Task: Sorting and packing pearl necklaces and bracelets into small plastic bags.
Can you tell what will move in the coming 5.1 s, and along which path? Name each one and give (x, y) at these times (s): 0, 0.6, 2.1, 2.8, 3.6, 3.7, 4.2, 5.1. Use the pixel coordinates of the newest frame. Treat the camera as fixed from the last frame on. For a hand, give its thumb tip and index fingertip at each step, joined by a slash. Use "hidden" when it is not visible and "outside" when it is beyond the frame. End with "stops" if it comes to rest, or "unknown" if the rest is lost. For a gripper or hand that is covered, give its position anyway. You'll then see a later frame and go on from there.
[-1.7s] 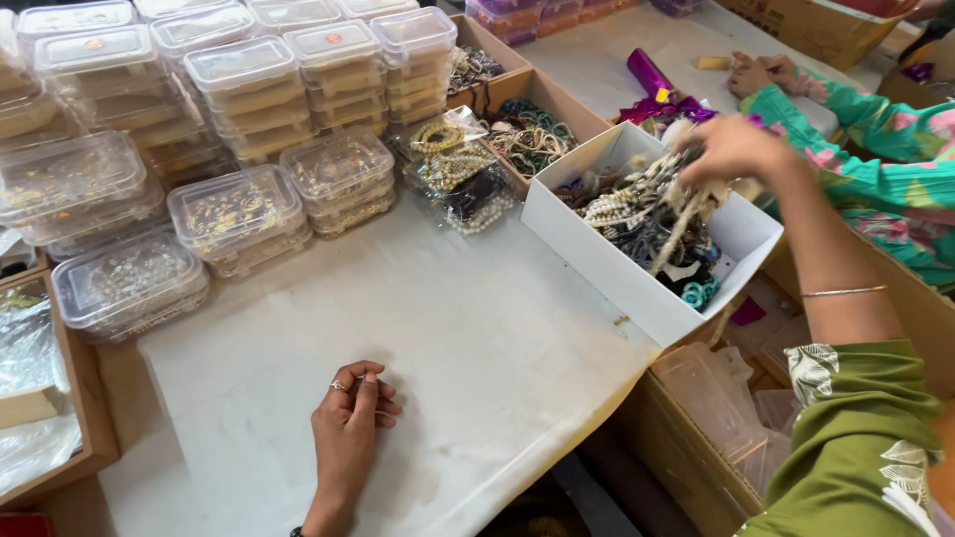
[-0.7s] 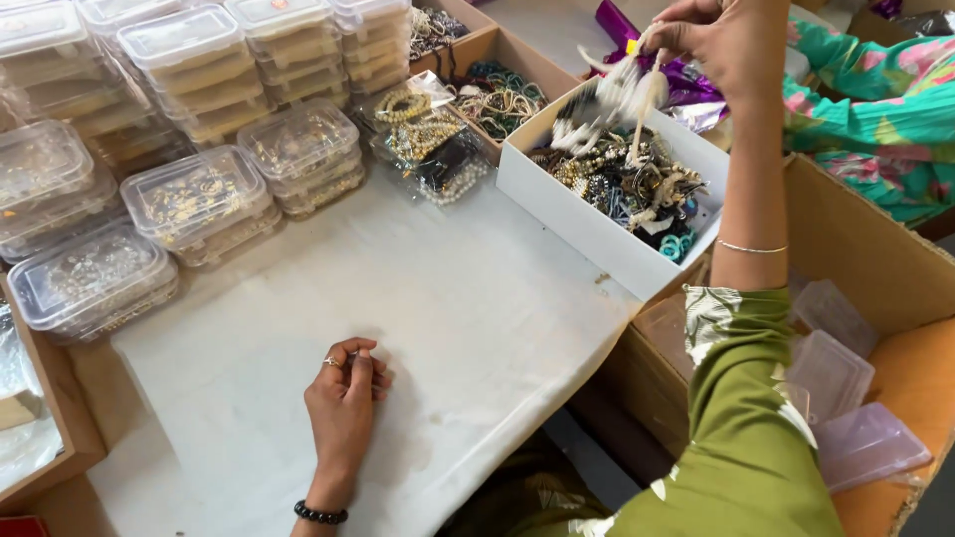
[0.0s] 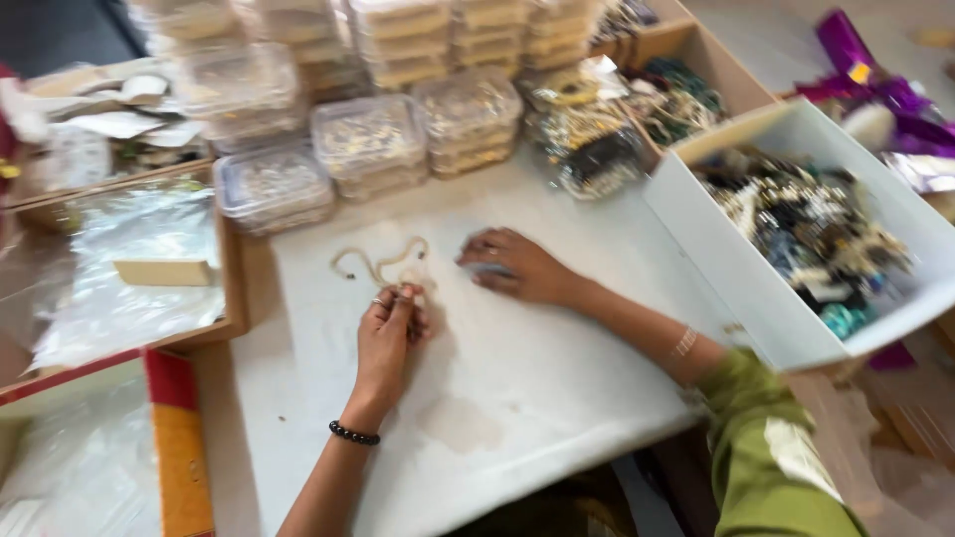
gold and white pearl necklace: hidden hidden hidden hidden outside (533, 147) (446, 256) (446, 256)
black and white pearl bracelet: hidden hidden hidden hidden hidden hidden (454, 305) (313, 295)
thin cream bead strand: (385, 268) (425, 307) hidden hidden hidden hidden hidden hidden
black corded pearl piece: hidden hidden hidden hidden (754, 80) (623, 187) (624, 146) hidden
left hand: (408, 294)/(416, 288) (479, 360)/(481, 339) (441, 325)/(447, 333) (462, 331)/(462, 334) (434, 305)/(442, 304) (435, 301)/(427, 281) (393, 299)/(392, 288) (351, 300)/(339, 274)
right hand: (474, 277)/(462, 262) (487, 324)/(461, 312) unknown

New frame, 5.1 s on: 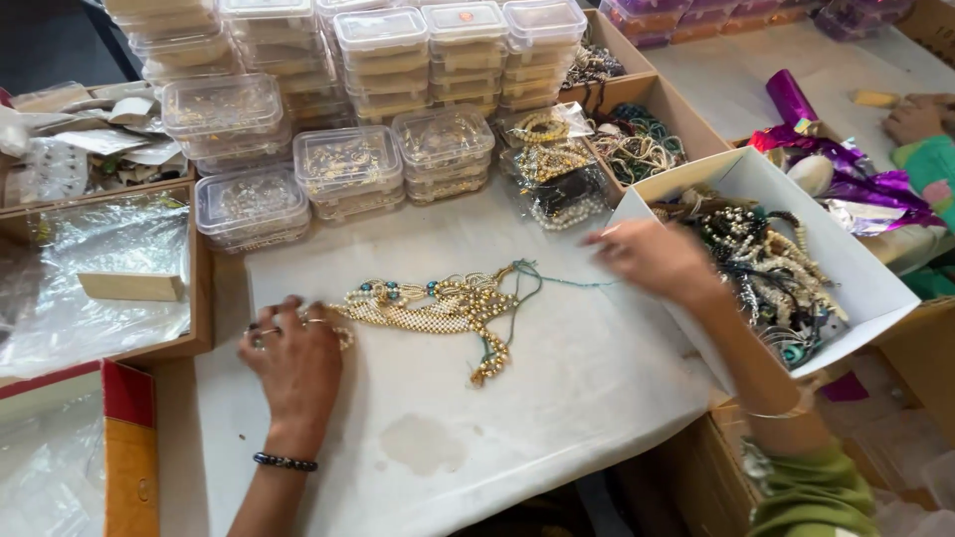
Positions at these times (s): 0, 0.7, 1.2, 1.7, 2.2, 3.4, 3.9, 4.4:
gold and white pearl necklace: (425, 313) (425, 313) (425, 313) (425, 313) (400, 311) (438, 308) (438, 311) (427, 313)
teal bead and pearl necklace: (500, 321) (577, 230) (646, 266) stops
left hand: (335, 333)/(325, 308) (446, 405)/(449, 386) (475, 447)/(482, 429) (447, 474)/(448, 460) (391, 399)/(390, 386) (291, 343)/(309, 319) (353, 358)/(359, 330) (429, 385)/(419, 329)
right hand: (598, 258)/(588, 237) (721, 171)/(713, 172) (805, 171)/(789, 173) (720, 175)/(688, 179) (443, 304)/(431, 287) (513, 238)/(518, 231) (504, 258)/(507, 252) (489, 296)/(479, 292)

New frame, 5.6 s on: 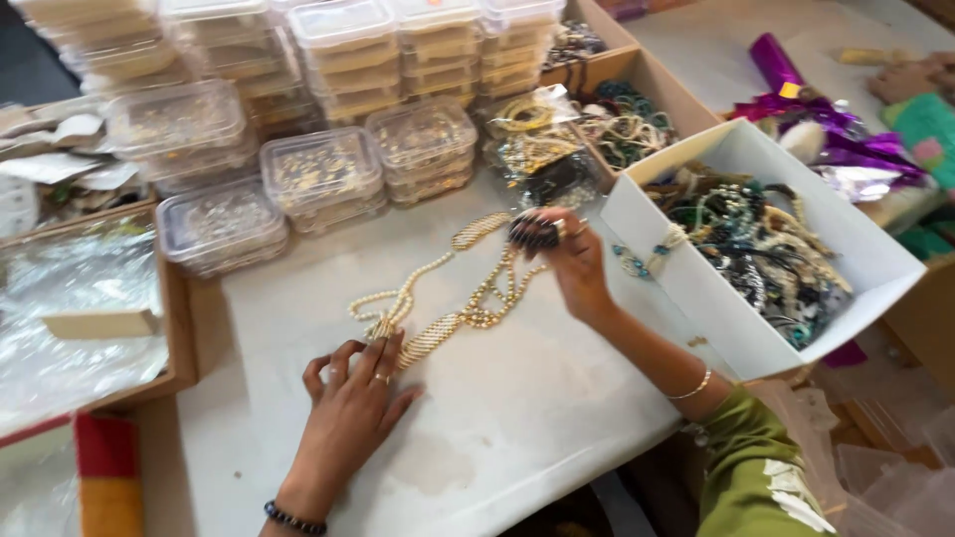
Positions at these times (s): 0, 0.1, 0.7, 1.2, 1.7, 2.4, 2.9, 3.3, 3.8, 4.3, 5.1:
gold and white pearl necklace: (440, 306) (432, 307) (419, 319) (404, 317) (439, 318) (380, 349) (329, 281) (364, 287) (371, 305) (378, 330) (331, 331)
black and white pearl bracelet: (537, 233) (549, 199) (566, 268) stops
left hand: (413, 390)/(394, 335) (394, 384)/(380, 348) (414, 442)/(425, 422) (246, 386)/(237, 374) (355, 411)/(373, 372) (193, 426)/(244, 405) (164, 422)/(174, 357) (325, 407)/(324, 384) (299, 376)/(293, 367) (344, 394)/(342, 368) (375, 412)/(381, 389)
right hand: (540, 243)/(540, 218) (559, 223)/(560, 190) (481, 342)/(459, 290) (532, 279)/(520, 277) (436, 369)/(432, 360) (598, 233)/(588, 242) (563, 232)/(548, 204) (468, 320)/(449, 291) (478, 365)/(448, 364) (496, 442)/(482, 465) (378, 276)/(371, 263)

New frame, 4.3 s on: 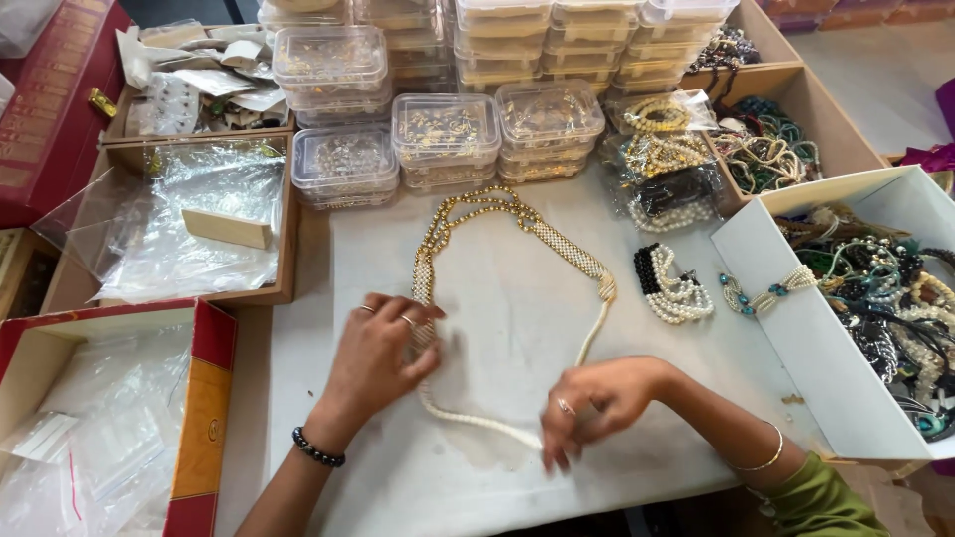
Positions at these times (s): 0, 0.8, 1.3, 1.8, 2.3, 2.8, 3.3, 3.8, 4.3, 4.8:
gold and white pearl necklace: (500, 291) (474, 270) (474, 269) (488, 324) (472, 299) (479, 291) (521, 354) (483, 328) (506, 373) (498, 376)
left hand: (429, 342)/(433, 317) (455, 368)/(465, 349) (461, 363)/(470, 341) (485, 331)/(461, 267) (441, 316)/(439, 304) (389, 293)/(398, 284) (505, 373)/(516, 330) (481, 354)/(479, 299) (504, 381)/(517, 354) (497, 381)/(519, 359)
right hand: (568, 436)/(550, 453) (481, 240)/(478, 225) (478, 232)/(475, 208) (477, 302)/(456, 290) (503, 300)/(488, 270) (551, 268)/(546, 238) (527, 336)/(493, 317) (509, 363)/(477, 361) (511, 361)/(488, 352) (520, 381)/(472, 321)

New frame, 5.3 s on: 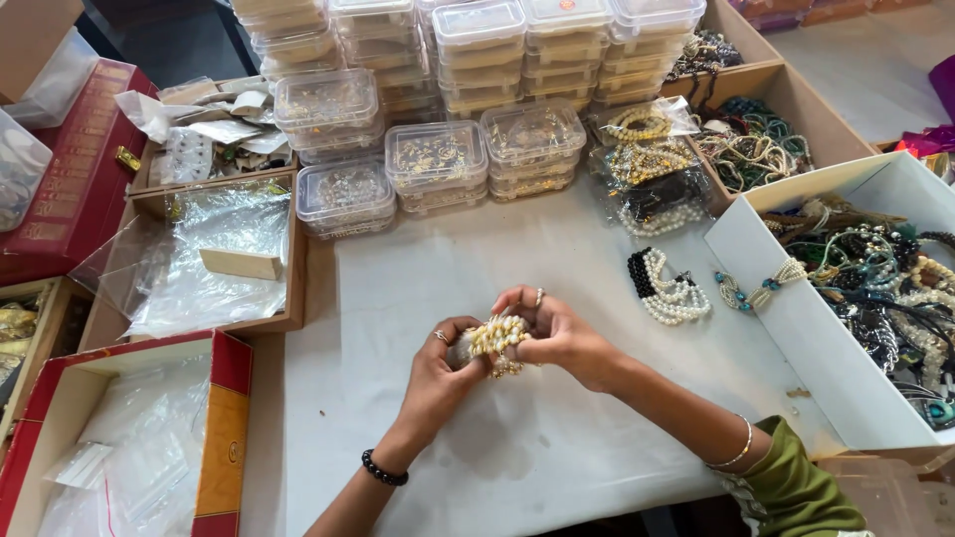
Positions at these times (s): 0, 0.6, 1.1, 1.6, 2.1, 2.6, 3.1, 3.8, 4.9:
gold and white pearl necklace: (497, 342) (491, 348) (471, 363) (448, 351) (551, 315) (553, 322) (548, 327) (567, 305) (562, 303)
small clear plastic bag: hidden hidden hidden hidden hidden hidden (219, 231) (408, 315) (428, 311)
left hand: (487, 353)/(479, 326) (442, 328)/(500, 316) (437, 326)/(475, 316) (411, 316)/(446, 304) (567, 321)/(561, 292) (269, 228)/(252, 224) (250, 232)/(231, 229) (404, 307)/(418, 299) (356, 330)/(405, 323)
right hand: (516, 357)/(496, 317) (510, 359)/(499, 317) (479, 372)/(469, 331) (468, 386)/(448, 356) (547, 293)/(517, 289) (569, 276)/(544, 275) (559, 284)/(534, 282) (583, 262)/(559, 259) (578, 257)/(552, 257)

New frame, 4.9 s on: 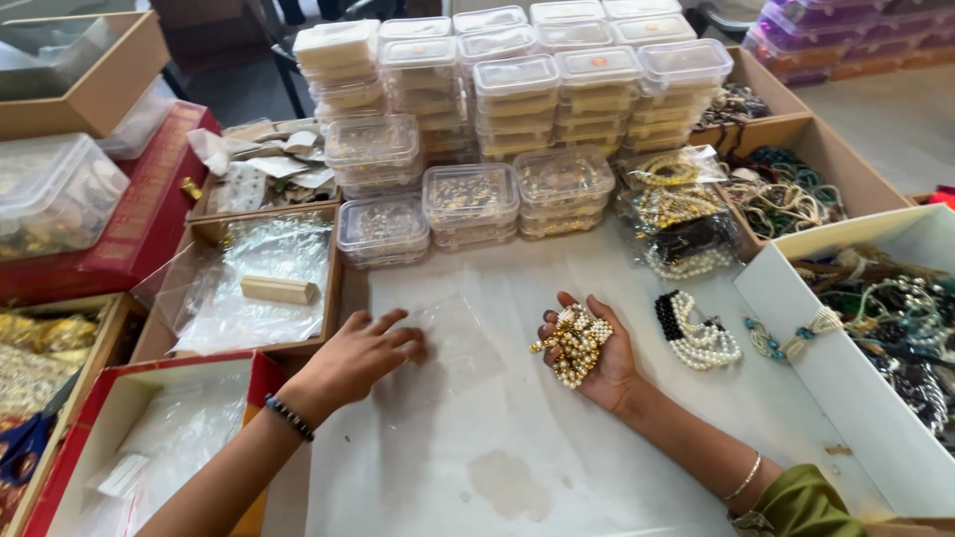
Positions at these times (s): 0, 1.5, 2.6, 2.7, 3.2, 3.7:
gold and white pearl necklace: (575, 343) (568, 343) (494, 366) (491, 363) (489, 374) (483, 360)
small clear plastic bag: (440, 346) (466, 321) (437, 313) (437, 315) (429, 309) (426, 311)
left hand: (370, 363)/(418, 357) (473, 367)/(475, 365) (475, 356)/(483, 341) (479, 347)/(484, 337) (470, 341)/(470, 327) (459, 338)/(471, 313)
right hand: (591, 297)/(565, 297) (584, 297)/(556, 298) (505, 442)/(492, 381) (495, 449)/(481, 385) (502, 404)/(486, 381) (497, 351)/(499, 330)

